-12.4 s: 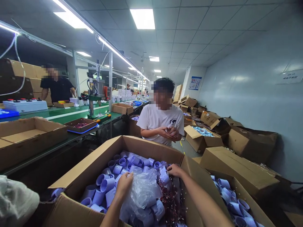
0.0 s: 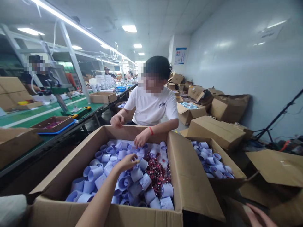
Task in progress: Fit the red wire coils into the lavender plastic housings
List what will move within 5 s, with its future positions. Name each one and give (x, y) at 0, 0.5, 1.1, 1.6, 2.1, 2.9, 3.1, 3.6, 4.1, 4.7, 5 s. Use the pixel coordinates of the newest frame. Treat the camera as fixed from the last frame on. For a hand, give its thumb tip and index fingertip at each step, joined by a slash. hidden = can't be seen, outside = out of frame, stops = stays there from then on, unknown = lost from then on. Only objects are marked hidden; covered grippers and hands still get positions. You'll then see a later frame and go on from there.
lavender plastic housing: (142, 164) (140, 163) (136, 158) (139, 165) (138, 165) (138, 163) (138, 162) (138, 164) stops
red wire coil: hidden hidden (149, 156) (147, 151) (142, 154) (142, 154) (143, 149) (143, 148) (143, 151) (147, 150) (145, 152)
left hand: (139, 164)/(138, 161) (136, 166)/(140, 159) (135, 160)/(138, 151) (144, 162)/(146, 160) (146, 165)/(146, 164) (141, 157)/(142, 150) (140, 157)/(141, 151) (141, 157)/(145, 159) stops
right hand: (231, 192)/(229, 192) (147, 166)/(147, 166) (149, 157)/(148, 158) (147, 146)/(147, 148) (138, 154)/(139, 148) (139, 153)/(141, 153) (144, 149)/(145, 147) (141, 152)/(143, 152) (142, 154)/(141, 155) (144, 149)/(146, 151) (143, 154)/(143, 154)

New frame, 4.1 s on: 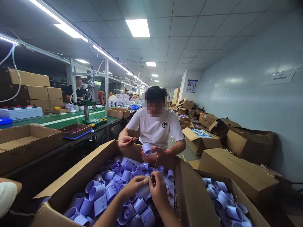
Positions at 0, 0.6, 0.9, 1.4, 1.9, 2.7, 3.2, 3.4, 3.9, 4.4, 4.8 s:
red wire coil: (152, 175) (156, 174) (154, 177) (153, 180) (153, 179) (152, 182) (151, 179) (150, 177) (152, 178) stops
left hand: (149, 179)/(152, 186) (149, 179)/(148, 185) (148, 180)/(150, 185) (150, 181)/(155, 184) (150, 184)/(154, 180) (153, 191)/(155, 192) (149, 178)/(149, 184) (150, 177)/(148, 183) (150, 181)/(148, 185) (149, 178)/(147, 183) (148, 179)/(149, 180)
right hand: (150, 178)/(149, 179) (154, 172)/(155, 175) (152, 179)/(152, 178) (150, 181)/(151, 181) (149, 184)/(149, 176) (152, 179)/(150, 180) (149, 179)/(148, 179) (150, 176)/(148, 178) (155, 172)/(153, 176) (149, 177)/(149, 180) (152, 180)/(151, 182)

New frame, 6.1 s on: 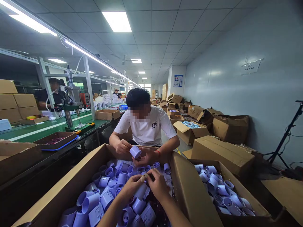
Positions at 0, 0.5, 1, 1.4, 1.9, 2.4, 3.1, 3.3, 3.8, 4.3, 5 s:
lavender plastic housing: (141, 190) (141, 190) (141, 192) (142, 195) (141, 195) (143, 197) (141, 199) (141, 198) (141, 199) (141, 195) (141, 186)
left hand: (147, 177)/(147, 183) (148, 177)/(146, 183) (149, 180)/(152, 184) (152, 187)/(154, 178) (151, 185)/(153, 177) (151, 188)/(151, 178) (150, 186)/(152, 175) (149, 185)/(150, 174) (151, 185)/(153, 173) (150, 182)/(151, 181) (145, 171)/(146, 174)
right hand: (147, 175)/(145, 177) (151, 168)/(150, 173) (146, 179)/(147, 182) (148, 184)/(149, 185) (148, 179)/(147, 178) (151, 178)/(147, 175) (150, 177)/(146, 173) (150, 176)/(146, 173) (150, 174)/(149, 174) (149, 174)/(145, 174) (145, 180)/(145, 182)

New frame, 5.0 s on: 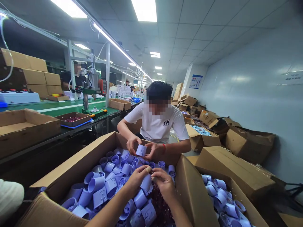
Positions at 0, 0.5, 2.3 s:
right hand: (151, 177)/(151, 179) (153, 175)/(153, 176) (160, 175)/(160, 172)

